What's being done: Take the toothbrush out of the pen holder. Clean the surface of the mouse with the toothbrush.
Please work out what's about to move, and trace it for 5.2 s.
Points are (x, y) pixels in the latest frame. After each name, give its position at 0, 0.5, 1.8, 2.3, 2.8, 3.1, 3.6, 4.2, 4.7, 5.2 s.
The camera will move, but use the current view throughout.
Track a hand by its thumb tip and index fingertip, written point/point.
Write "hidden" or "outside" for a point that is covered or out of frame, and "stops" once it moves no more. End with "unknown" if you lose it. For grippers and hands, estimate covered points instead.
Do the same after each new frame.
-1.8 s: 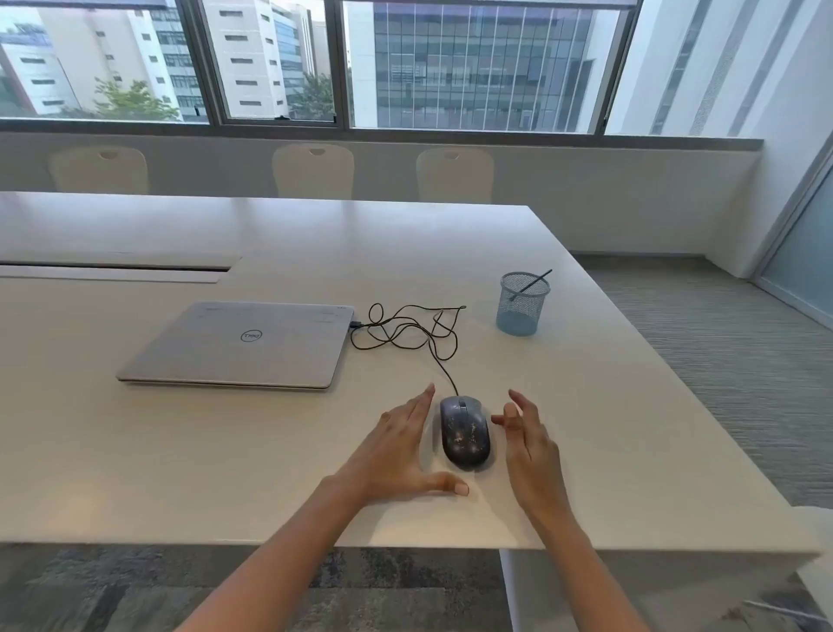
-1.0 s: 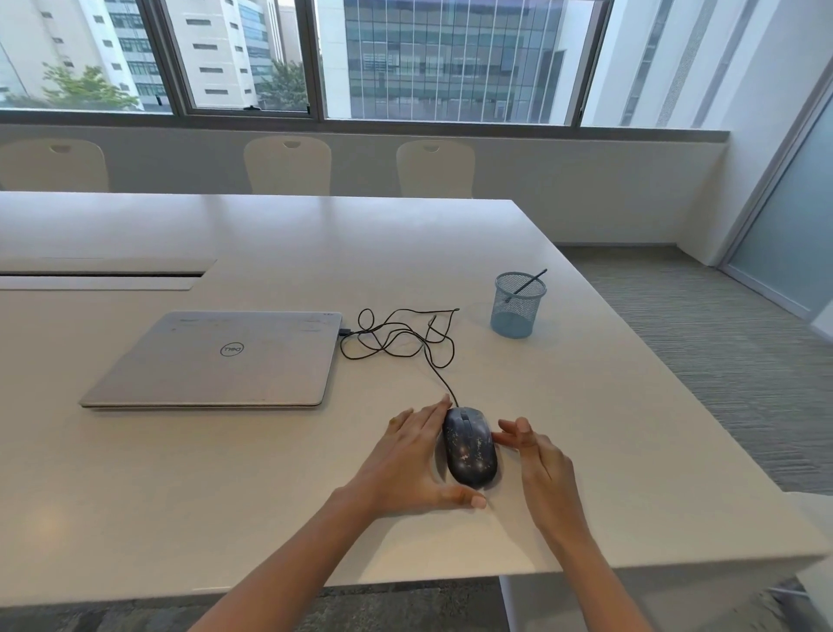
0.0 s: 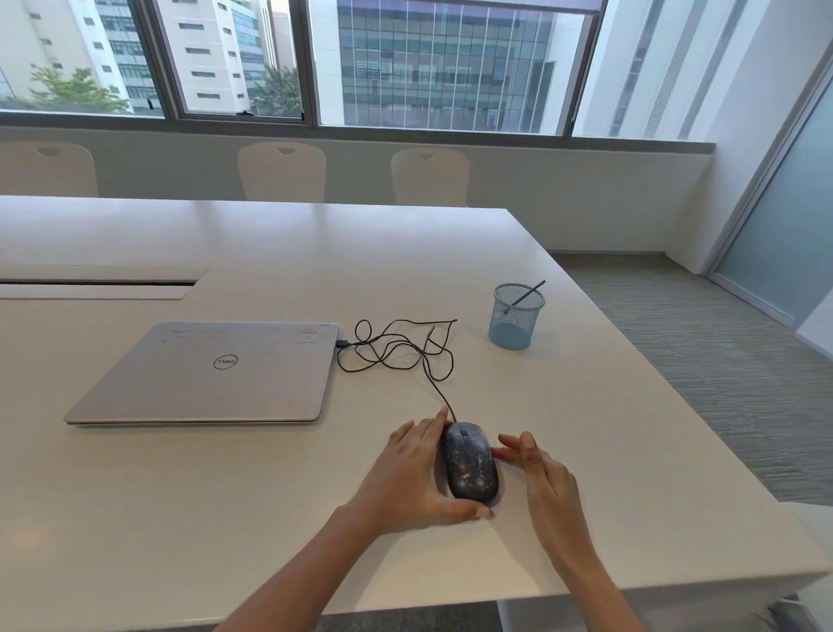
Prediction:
black wired computer mouse: (470, 461) (466, 458) (463, 456) (465, 461) (473, 481) (490, 501) (575, 595) outside outside outside
small blue toothbrush: (525, 296) (525, 296) (538, 282) (561, 286) (565, 349) (582, 393) (700, 541) outside outside outside
left hand: (494, 507)/(447, 403) (488, 502)/(445, 396) (483, 502)/(442, 394) (482, 515)/(446, 400) (485, 549)/(449, 418) (512, 580)/(466, 436) outside/(537, 510) outside/(609, 605) outside outside
right hand: (528, 437)/(492, 446) (563, 315)/(550, 329) (536, 258)/(546, 265) (578, 256)/(579, 264) (591, 317)/(585, 320) (612, 365)/(603, 363) (730, 500)/(710, 491) outside outside outside

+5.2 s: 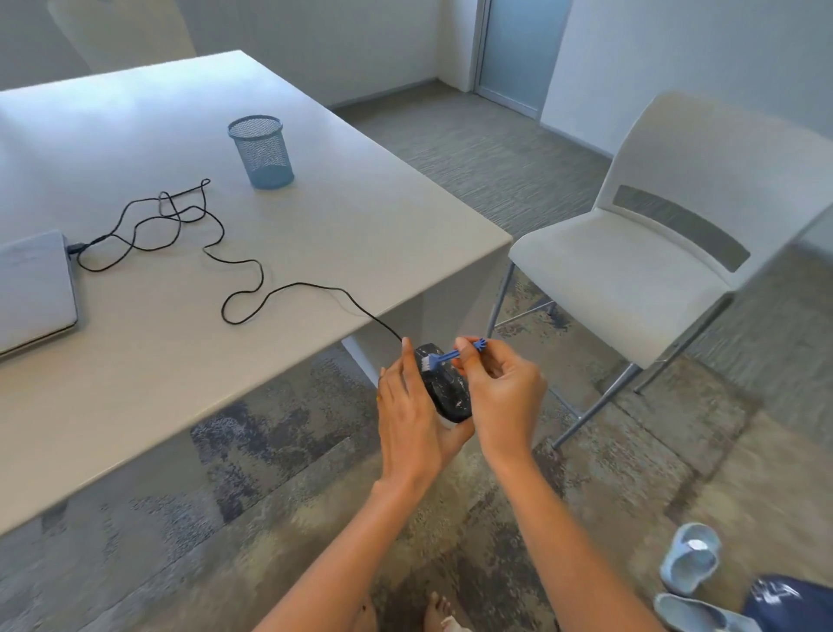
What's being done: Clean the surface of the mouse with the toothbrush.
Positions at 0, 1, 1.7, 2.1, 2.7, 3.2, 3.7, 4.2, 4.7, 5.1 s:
black wired computer mouse: (444, 386) (439, 396) (436, 410) (428, 423) (413, 437) (410, 442) (404, 446) (401, 445) (396, 437) (399, 437)
small blue toothbrush: (453, 354) (515, 411) (493, 416) (490, 406) (479, 404) (446, 399) (435, 381) (436, 375) (444, 374) (421, 382)
left hand: (480, 411)/(404, 341) (472, 433)/(401, 356) (464, 449)/(405, 367) (452, 466)/(402, 379) (438, 481)/(389, 388) (434, 488)/(386, 395) (427, 492)/(382, 398) (424, 492)/(379, 398) (421, 485)/(375, 393) (426, 483)/(376, 393)
right hand: (465, 337)/(459, 347) (531, 410)/(529, 403) (508, 414)/(504, 410) (505, 400)/(499, 402) (495, 391)/(489, 395) (463, 382)/(458, 390) (446, 366)/(442, 374) (442, 357)/(440, 366) (458, 357)/(453, 363) (440, 365)/(436, 370)

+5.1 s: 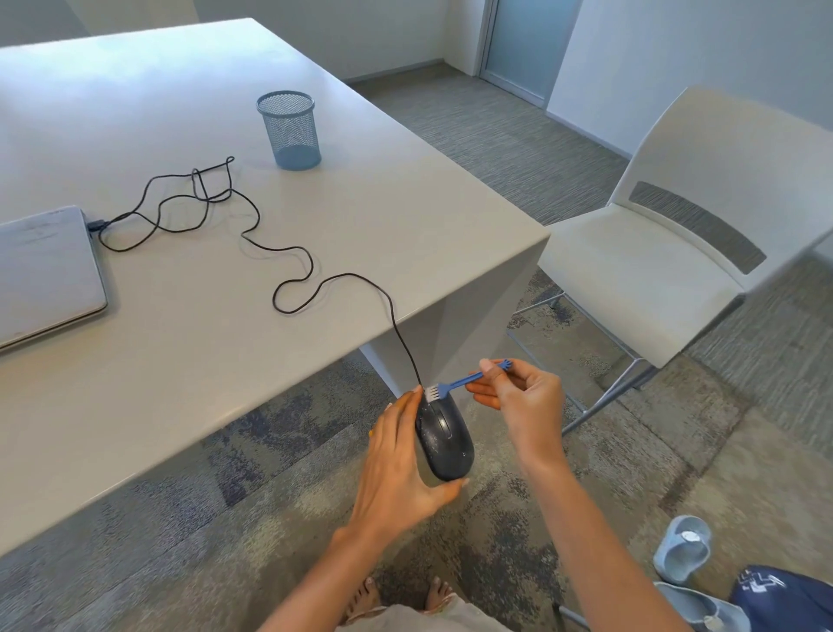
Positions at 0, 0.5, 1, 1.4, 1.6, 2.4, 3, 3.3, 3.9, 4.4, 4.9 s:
black wired computer mouse: (444, 434) (450, 438) (444, 434) (438, 424) (437, 417) (439, 418) (440, 418) (442, 416) (441, 411) (443, 413) (449, 414)
small blue toothbrush: (469, 379) (472, 390) (494, 396) (508, 392) (485, 408) (506, 385) (441, 375) (441, 385) (442, 400) (434, 394) (444, 393)
left hand: (472, 482)/(419, 389) (478, 486)/(421, 393) (472, 480)/(415, 390) (467, 467)/(408, 380) (466, 459)/(407, 372) (471, 466)/(406, 365) (471, 462)/(401, 360) (472, 459)/(403, 359) (470, 454)/(401, 353) (477, 455)/(411, 354) (480, 459)/(419, 355)
right hand: (489, 363)/(484, 368) (492, 374)/(484, 379) (512, 383)/(506, 388) (529, 379)/(520, 384) (510, 397)/(502, 401) (514, 381)/(509, 372) (446, 370)/(440, 368) (443, 384)/(439, 383) (445, 399)/(442, 396) (446, 405)/(435, 389) (461, 409)/(449, 387)

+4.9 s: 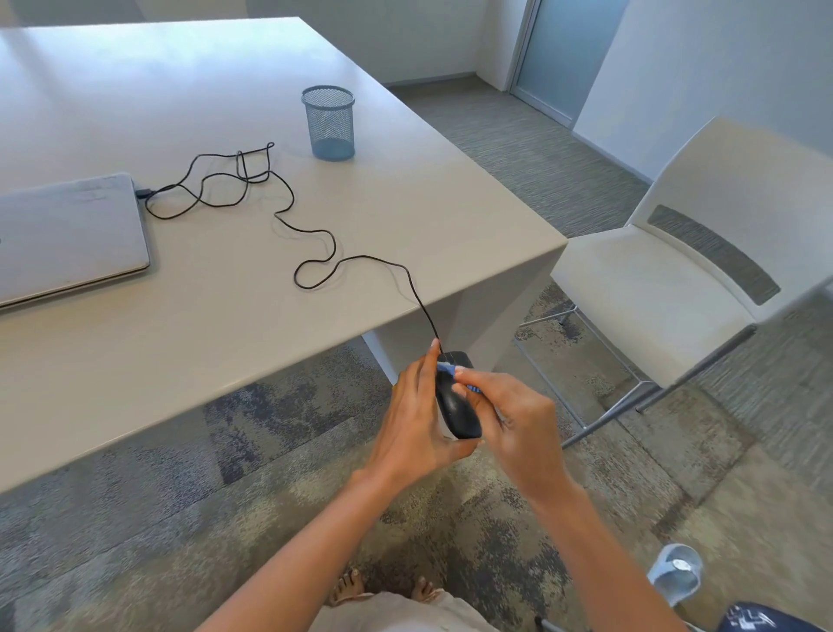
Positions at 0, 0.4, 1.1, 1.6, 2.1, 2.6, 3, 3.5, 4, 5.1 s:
small blue toothbrush: (456, 374) (480, 402) (498, 398) (479, 426) (508, 404) (487, 356) (484, 343) (491, 371) (491, 366) (474, 365)
left hand: (483, 443)/(434, 339) (480, 437)/(425, 338) (487, 445)/(433, 344) (485, 446)/(432, 349) (480, 454)/(434, 352) (481, 462)/(438, 356) (481, 454)/(442, 349) (474, 439)/(433, 339) (479, 442)/(441, 342) (474, 448)/(431, 349)
right hand: (470, 391)/(461, 369) (491, 424)/(488, 402) (508, 420)/(504, 397) (488, 432)/(485, 419) (524, 396)/(516, 388) (500, 347)/(496, 342) (496, 339)/(494, 327) (505, 362)/(500, 359) (496, 351)/(497, 361) (474, 340)/(486, 361)

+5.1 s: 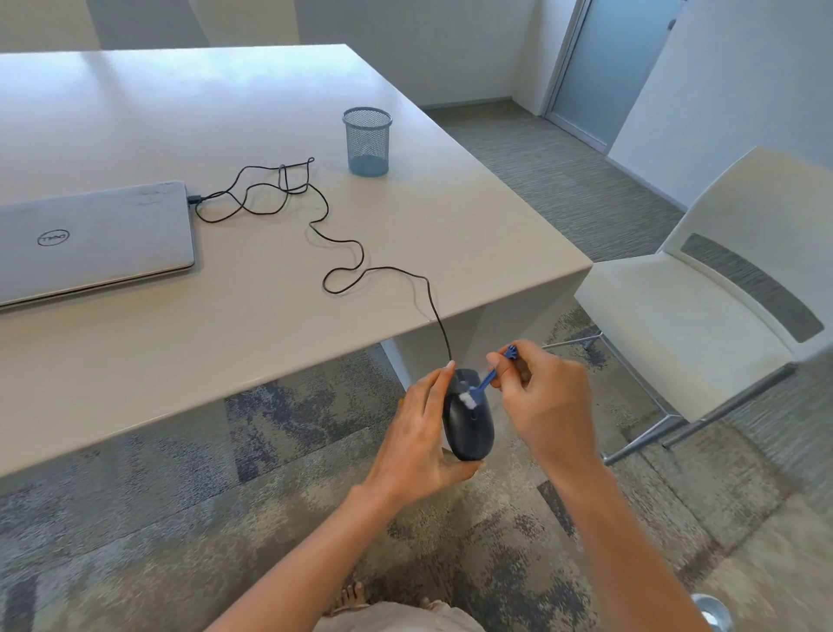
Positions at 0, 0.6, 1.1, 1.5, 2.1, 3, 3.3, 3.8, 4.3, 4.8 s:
black wired computer mouse: (469, 414) (471, 419) (462, 405) (459, 404) (459, 410) (460, 412) (457, 404) (448, 400) (456, 404) (458, 397)
small blue toothbrush: (489, 378) (483, 350) (484, 380) (506, 399) (495, 365) (499, 353) (477, 352) (449, 412) (463, 382) (468, 439)
left hand: (485, 462)/(448, 359) (489, 466)/(452, 363) (480, 453)/(440, 353) (482, 454)/(439, 355) (481, 460)/(441, 359) (481, 462)/(439, 359) (479, 453)/(435, 353) (472, 448)/(426, 350) (479, 451)/(431, 351) (481, 443)/(433, 349)
right hand: (491, 353)/(501, 374) (484, 328)/(488, 341) (489, 366)/(490, 373) (505, 383)/(510, 394) (506, 351)/(502, 354) (519, 336)/(512, 341) (482, 347)/(479, 346) (455, 417)/(449, 413) (473, 392)/(465, 377) (477, 442)/(470, 433)

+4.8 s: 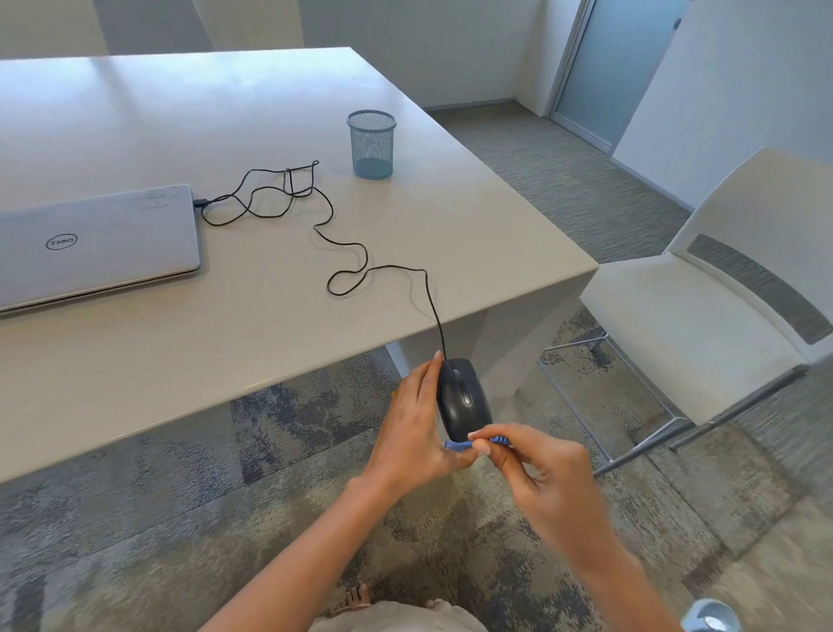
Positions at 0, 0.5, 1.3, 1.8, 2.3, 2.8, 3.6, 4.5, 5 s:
small blue toothbrush: (474, 444) (527, 431) (530, 408) (540, 396) (520, 376) (489, 367) (517, 436) (522, 401) (509, 410)
right hand: (483, 447)/(476, 437) (531, 430)/(527, 429) (548, 407)/(541, 402) (550, 398)/(544, 392) (533, 370)/(529, 365) (503, 376)/(496, 367) (534, 436)/(529, 428) (526, 388)/(517, 392) (506, 400)/(492, 402)

